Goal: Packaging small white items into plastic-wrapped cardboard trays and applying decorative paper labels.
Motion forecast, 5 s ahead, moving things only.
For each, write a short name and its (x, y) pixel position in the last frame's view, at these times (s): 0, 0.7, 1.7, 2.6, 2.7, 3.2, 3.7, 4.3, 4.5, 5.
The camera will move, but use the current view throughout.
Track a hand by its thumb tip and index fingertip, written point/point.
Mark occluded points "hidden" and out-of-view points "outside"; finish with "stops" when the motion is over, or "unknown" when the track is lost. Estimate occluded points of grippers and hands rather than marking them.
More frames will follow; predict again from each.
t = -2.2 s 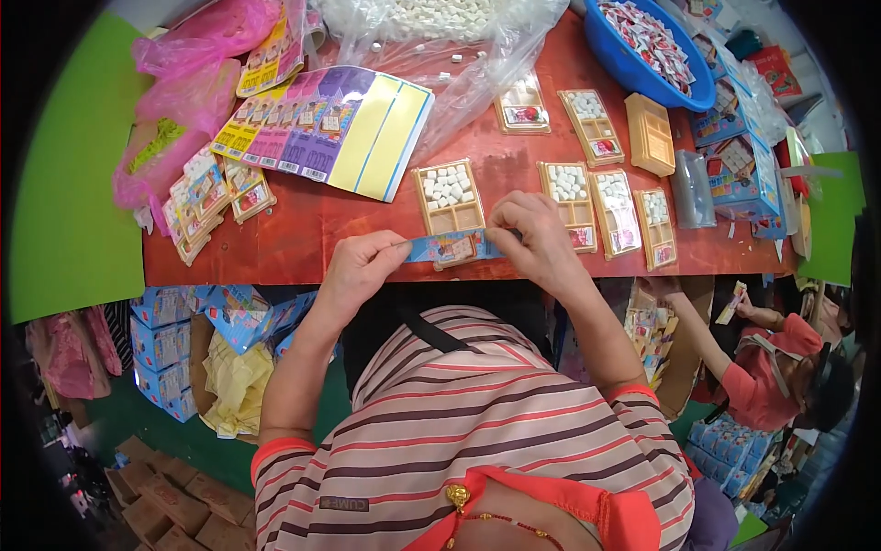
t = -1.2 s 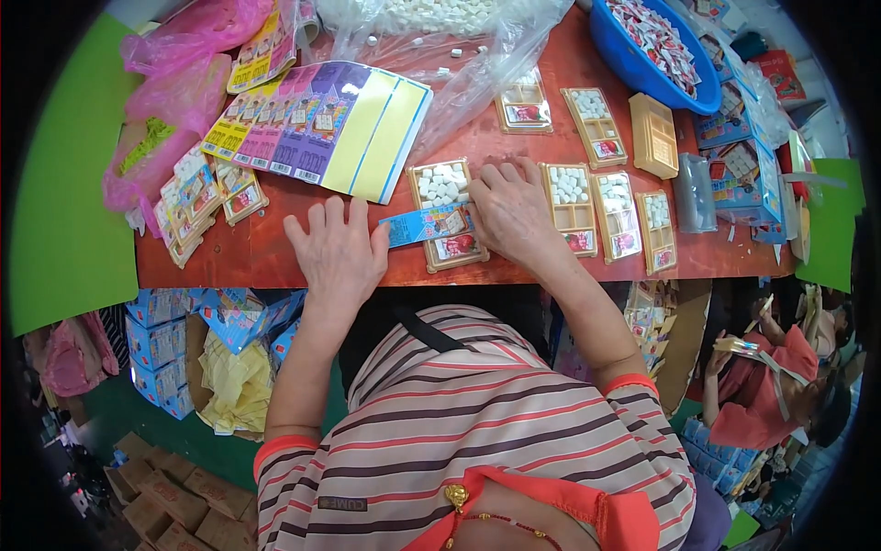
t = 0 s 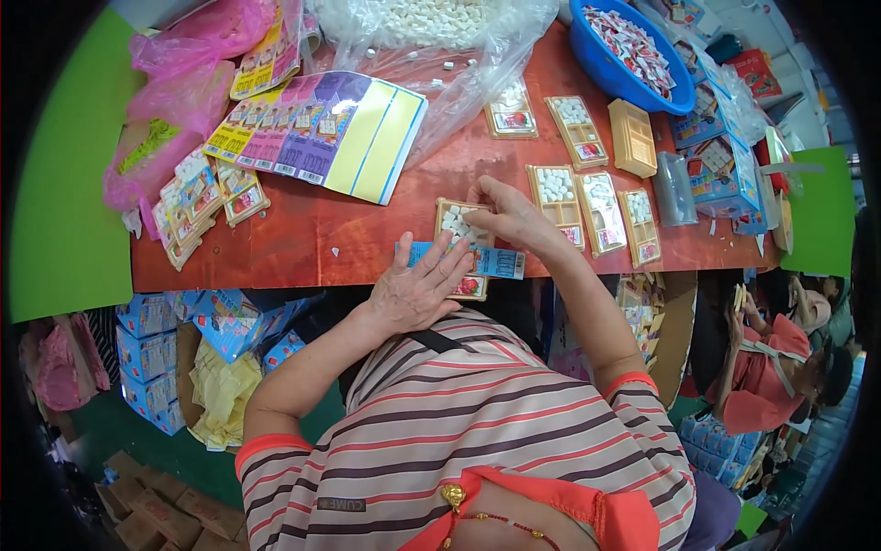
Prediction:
tan candy tray in plastic wrap: (463, 248) (451, 237) (416, 263) (402, 326) (402, 328) (400, 314) (408, 239) (266, 206) (177, 196) (199, 184)
blue paper label: (468, 259) (455, 255) (466, 270) (440, 315) (436, 320) (435, 306) (416, 254) (274, 217) (183, 200) (201, 185)
left hand: (455, 308)/(467, 257) (429, 259)/(418, 236) (419, 277)/(427, 258) (441, 325)/(424, 307) (439, 322)/(420, 304) (419, 305)/(410, 300) (397, 276)/(405, 254) (255, 231)/(261, 210) (164, 212)/(159, 202) (332, 187)/(342, 186)
right hand: (471, 217)/(474, 208) (467, 212)/(458, 185) (467, 246)/(468, 243) (435, 306)/(438, 297) (431, 308)/(433, 296) (455, 315)/(443, 277) (424, 257)/(416, 242) (398, 250)/(389, 220) (394, 252)/(383, 220) (382, 212)/(374, 176)

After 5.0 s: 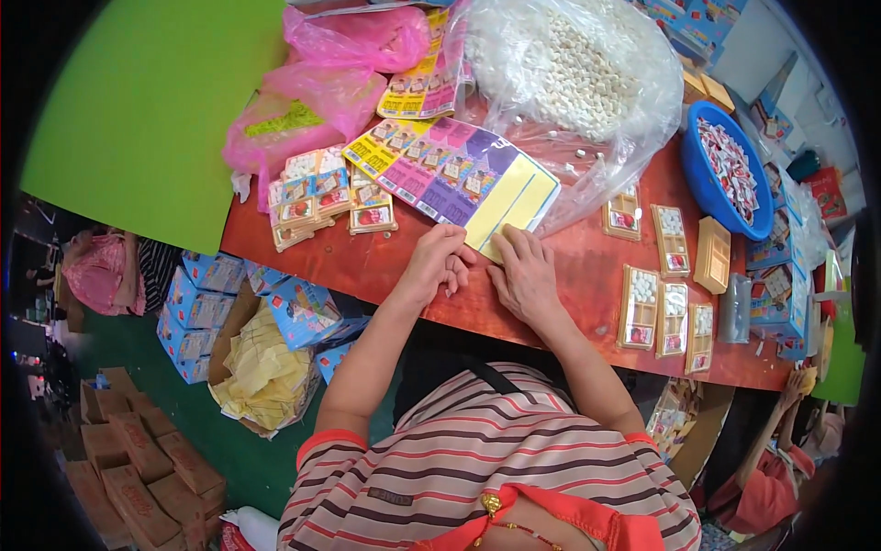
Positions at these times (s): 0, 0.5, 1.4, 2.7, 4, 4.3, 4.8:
sheet of colorful labels: (457, 179) (469, 186) (486, 203) (488, 203) (491, 204) (494, 204) (498, 204)
purple paper label: (476, 183) (476, 183) (476, 183) (526, 216) (523, 216) (523, 214) (560, 217)
left hand: (460, 234)/(466, 235) (427, 229)/(440, 229) (490, 263)/(501, 275) (490, 259)/(498, 272) (481, 251)/(495, 257) (480, 250)/(494, 256) (473, 245)/(482, 244)
right hand: (495, 269)/(499, 236) (521, 272)/(524, 253) (509, 272)/(512, 270) (508, 269)/(508, 267) (504, 259)/(506, 255) (507, 256)/(509, 253) (597, 227)/(587, 227)

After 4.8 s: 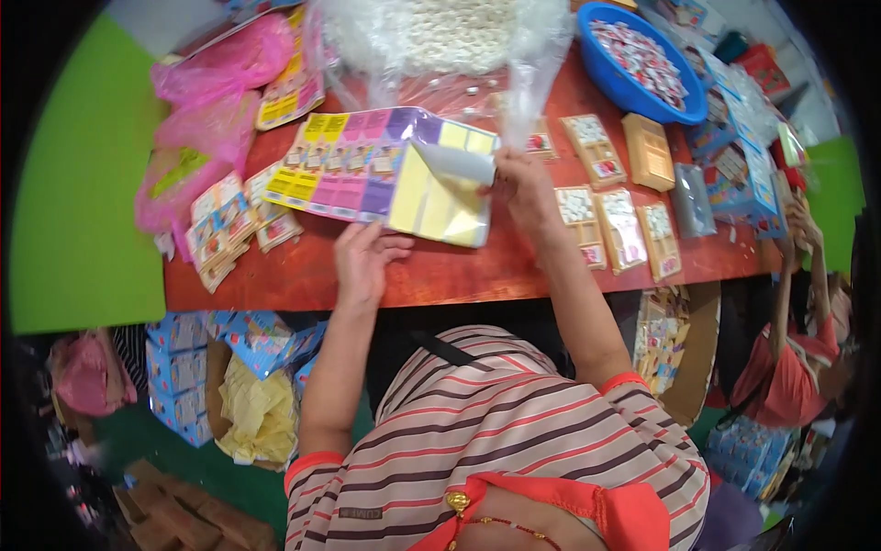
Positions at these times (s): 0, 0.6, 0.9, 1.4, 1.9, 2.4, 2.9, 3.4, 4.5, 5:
tan candy tray in plastic wrap: (580, 226) (580, 226) (580, 226) (539, 233) (536, 240) stops
purple paper label: (454, 163) (553, 269) (498, 265) (482, 266) (476, 273) (523, 298) (542, 305) (542, 277) (531, 252) (525, 256)
left hand: (375, 221)/(385, 217) (474, 283)/(461, 222) (500, 274)/(507, 242) (462, 251)/(480, 224) (444, 252)/(466, 224) (517, 303)/(530, 295) (517, 317)/(524, 310) (504, 287)/(508, 287) (501, 252)/(488, 259) (500, 253)/(487, 259)
right hand: (497, 159)/(487, 163) (563, 261)/(552, 262) (554, 254)/(545, 242) (543, 244)/(550, 215) (511, 282)/(511, 239) (558, 256)/(555, 251) (561, 306)/(565, 290) (575, 261)/(584, 259) (551, 231)/(555, 228) (546, 234)/(548, 229)

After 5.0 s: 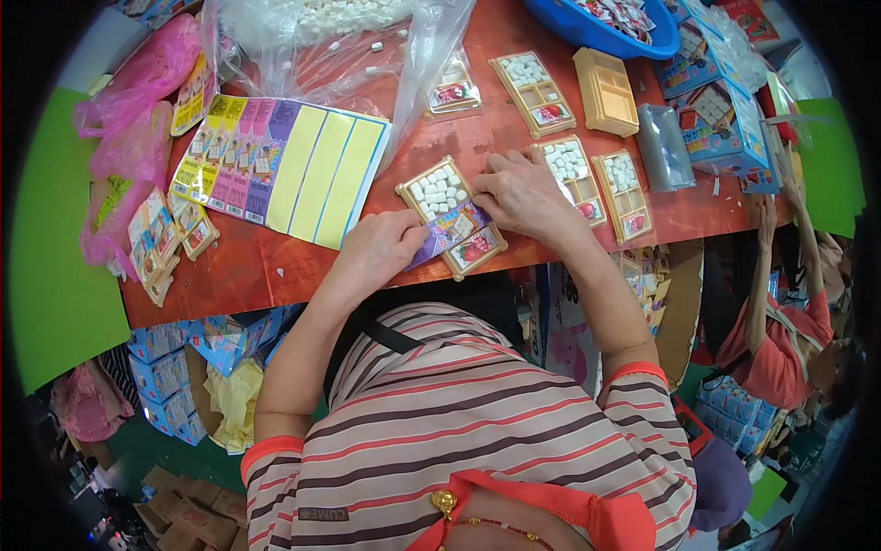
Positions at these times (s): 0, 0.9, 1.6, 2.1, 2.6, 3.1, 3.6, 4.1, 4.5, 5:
tan candy tray in plastic wrap: (452, 216) (452, 216) (464, 243) (481, 263) (502, 265) (469, 265) (422, 275) (407, 363) (399, 362) (395, 354)
purple paper label: (453, 229) (460, 219) (474, 252) (489, 272) (499, 278) (478, 281) (469, 304) (431, 343) (423, 346) (430, 338)
left hand: (423, 228)/(411, 235) (451, 266)/(451, 212) (457, 304)/(477, 255) unknown
right hand: (481, 198)/(483, 192) (479, 197)/(481, 192) (525, 256)/(529, 240) (503, 283)/(487, 266) (517, 278)/(509, 266) (484, 285)/(481, 259) (499, 294)/(493, 286) (443, 335)/(445, 328) (436, 338)/(436, 328) (432, 318)/(438, 302)

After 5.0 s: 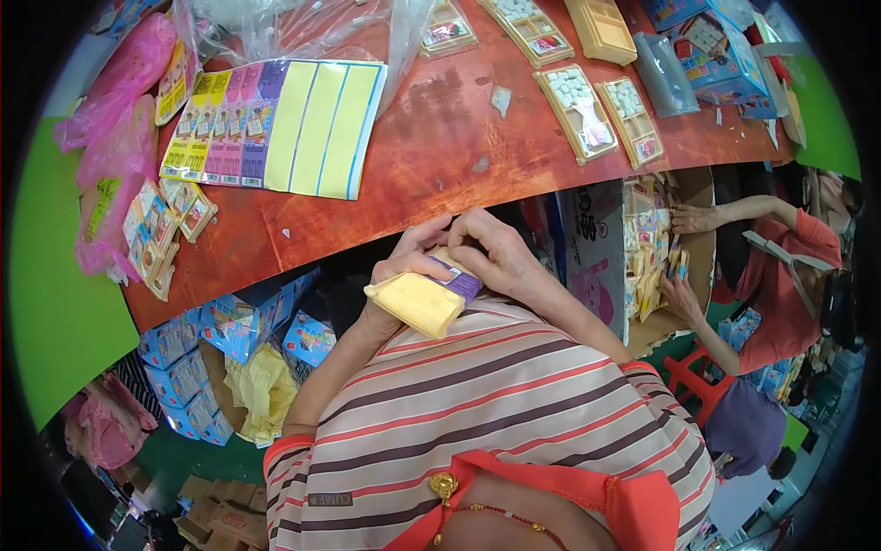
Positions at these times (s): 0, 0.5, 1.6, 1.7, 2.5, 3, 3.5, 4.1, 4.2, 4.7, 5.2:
sheet of colorful labels: (273, 125) (273, 125) (321, 156) (329, 168) (330, 199) (328, 188) (307, 144) (299, 141) stops
tan candy tray in plastic wrap: (423, 298) (356, 248) (176, 179) stops
purple paper label: (458, 278) (374, 273) (156, 208) (156, 208) (156, 208) (156, 208) hidden hidden hidden hidden hidden
tan candy tray in plastic wrap: (577, 112) (577, 112) (577, 112) (577, 112) (577, 112) (577, 112) (577, 112) (577, 112) (577, 112) (567, 112) (517, 140)
purple paper label: (260, 124) (260, 124) (260, 124) (260, 124) (260, 124) (356, 170) (408, 132) (484, 196) (438, 230) (395, 213) (453, 245)
left hand: (452, 291)/(454, 276) (380, 267)/(394, 235) (255, 234)/(267, 221) (309, 253)/(322, 236) (347, 261)/(373, 258) (363, 246)/(378, 241) (305, 217)/(320, 208) (357, 235)/(292, 180) (429, 256)/(418, 189) (408, 216)/(420, 180) (437, 214)/(460, 190)
right hand: (455, 262)/(458, 245) (414, 256)/(403, 237) (427, 188)/(416, 147) (436, 196)/(427, 154) (409, 250)/(387, 218) (387, 242)/(384, 232) (464, 138)/(451, 145) (513, 203)/(498, 207) (473, 234)/(461, 240) (544, 128)/(566, 91) (515, 168)/(511, 126)

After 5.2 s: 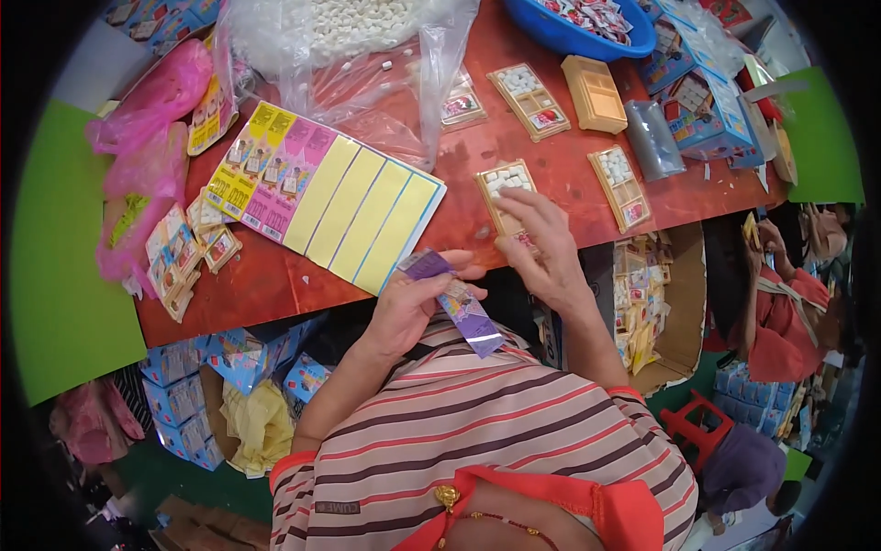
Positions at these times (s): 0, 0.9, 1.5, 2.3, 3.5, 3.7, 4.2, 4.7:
tan candy tray in plastic wrap: (513, 208) (514, 211) (514, 211) (514, 211) (530, 239) (536, 251) (548, 246) (517, 246)
purple paper label: (454, 300) (505, 293) (527, 256) (520, 217) (555, 243) (558, 255) (563, 264) (536, 261)
left hand: (441, 272)/(462, 252) (482, 305)/(494, 300) (475, 265)/(478, 267) (482, 226)/(473, 227) (527, 303)/(545, 249) unknown
right hand: (510, 234)/(507, 197) (540, 284)/(538, 253) (568, 244)/(576, 242) (543, 198)/(548, 196) (562, 279)/(552, 278) (556, 266)/(544, 263) (558, 271)/(550, 263) (536, 271)/(525, 258)

